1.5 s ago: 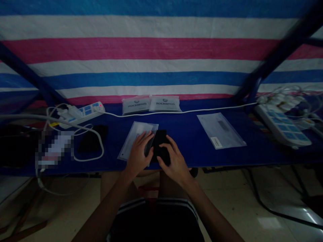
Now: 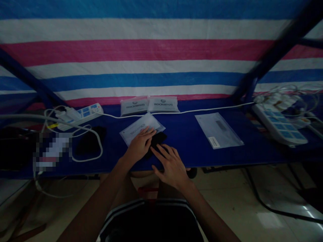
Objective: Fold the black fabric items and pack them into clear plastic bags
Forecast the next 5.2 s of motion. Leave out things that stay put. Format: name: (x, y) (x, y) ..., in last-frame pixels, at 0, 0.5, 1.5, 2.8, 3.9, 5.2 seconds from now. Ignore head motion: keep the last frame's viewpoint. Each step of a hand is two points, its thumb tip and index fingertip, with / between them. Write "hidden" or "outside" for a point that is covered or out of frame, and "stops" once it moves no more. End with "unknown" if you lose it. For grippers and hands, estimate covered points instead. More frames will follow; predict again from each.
clear plastic bag with logo: (142, 130) (146, 128) (152, 124) (152, 125) (150, 127) (152, 130)
left hand: (151, 138)/(159, 131) (154, 137)/(162, 134) (142, 141)/(144, 130) (143, 143)/(143, 139) (137, 143)/(142, 137) (140, 146)/(146, 136)
right hand: (154, 165)/(151, 148) (151, 165)/(151, 147) (167, 139)/(166, 133) (169, 138)/(169, 136) (167, 141)/(166, 139) (170, 142)/(167, 139)

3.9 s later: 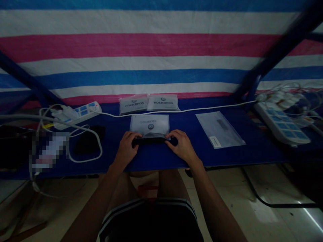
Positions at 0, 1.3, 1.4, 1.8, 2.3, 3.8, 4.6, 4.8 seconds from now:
clear plastic bag with logo: (150, 126) (152, 130) (152, 130) (151, 131) (152, 132) (156, 130) stops
left hand: (136, 142)/(142, 137) (140, 146)/(146, 136) (140, 145)/(145, 137) (139, 142)/(144, 139) (139, 146)/(143, 141) (144, 146)/(144, 151) (138, 141)/(140, 145) (137, 141)/(139, 144)
right hand: (167, 141)/(166, 138) (170, 142)/(167, 139) (170, 143)/(167, 139) (170, 142)/(168, 139) (170, 141)/(168, 137) (151, 148)/(150, 147) (166, 140)/(163, 138) (172, 138)/(170, 136)

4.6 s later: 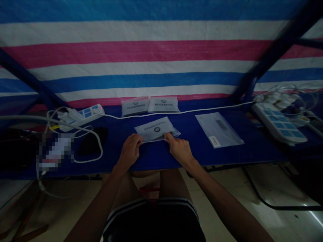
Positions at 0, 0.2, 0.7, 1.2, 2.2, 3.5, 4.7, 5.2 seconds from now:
clear plastic bag with logo: (156, 130) (157, 130) (158, 130) (163, 133) (160, 137) (136, 115) stops
black fabric item: (93, 141) (93, 141) (93, 141) (93, 141) (93, 141) (93, 141) (142, 143) (147, 143)
left hand: (140, 142)/(142, 145) (139, 141)/(141, 144) (142, 143)/(143, 143) (158, 156)/(160, 152) (153, 147)/(156, 132) (133, 134)/(131, 123) (150, 156)/(151, 142) (139, 125)/(140, 115)
right hand: (167, 140)/(165, 139) (173, 138)/(171, 137) (183, 135)/(182, 134) (189, 132)/(188, 131) (188, 132)/(187, 132) stops

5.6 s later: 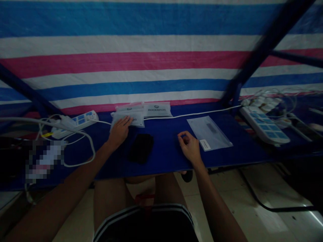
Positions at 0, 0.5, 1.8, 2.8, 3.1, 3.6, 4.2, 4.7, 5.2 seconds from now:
clear plastic bag with logo: (128, 118) (111, 116) stops
black fabric item: (141, 149) (141, 149) (143, 150) (158, 149) (157, 156) (157, 153) (156, 149) (157, 148) (154, 144)
left hand: (126, 127)/(133, 119) (108, 121)/(113, 115) (147, 159)/(146, 143) (148, 148)/(151, 147) (147, 147)/(148, 146) (143, 143)/(139, 130) (151, 153)/(157, 143) (150, 154)/(157, 144) (151, 153)/(154, 140)
right hand: (179, 137)/(178, 137) (178, 136)/(178, 137) (179, 137)/(178, 137) (165, 153)/(162, 141) (165, 149)/(165, 151) (166, 142)/(166, 134) (162, 149)/(157, 139) (160, 148)/(159, 137) (163, 143)/(161, 141)

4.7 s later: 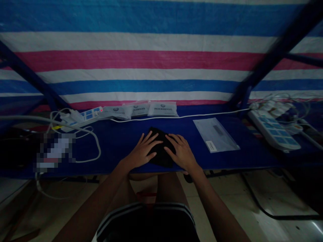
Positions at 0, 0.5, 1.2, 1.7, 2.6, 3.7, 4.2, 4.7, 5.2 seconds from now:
black fabric item: (161, 147) (158, 143) (156, 146) (157, 147) (153, 156) (153, 154) (164, 154) (153, 147) (160, 143)
left hand: (154, 152)/(162, 142) (156, 152)/(160, 139) (144, 157)/(151, 140) (147, 156)/(151, 143) (137, 145)/(138, 144) (146, 133)/(148, 133) (163, 151)/(163, 141) (152, 149)/(157, 139) (157, 147)/(152, 136)
right hand: (165, 147)/(165, 136) (169, 142)/(166, 140) (163, 156)/(161, 137) (168, 144)/(167, 146) (163, 168)/(164, 143) (167, 144)/(166, 145) (175, 140)/(171, 132) (177, 138)/(172, 132) (179, 136)/(180, 130)

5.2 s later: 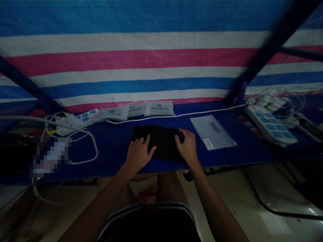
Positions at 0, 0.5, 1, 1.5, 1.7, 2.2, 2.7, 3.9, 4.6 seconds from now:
black fabric item: (157, 143) (155, 134) (154, 134) (156, 134) (153, 133) (153, 144) (151, 148) (158, 141) (155, 142)
left hand: (155, 146)/(150, 136) (149, 135)/(148, 128) (135, 124)/(135, 122) (135, 126)/(134, 119) (132, 125)/(132, 116) (141, 129)/(144, 128) (150, 152)/(149, 130) (148, 120)/(150, 110) (151, 151)/(148, 135)
right hand: (177, 135)/(178, 129) (174, 134)/(177, 127) (172, 124)/(173, 123) (173, 123)/(174, 117) (175, 125)/(171, 120) (169, 128)/(168, 125) (167, 154)/(162, 142) (168, 114)/(170, 108) (163, 148)/(171, 132)

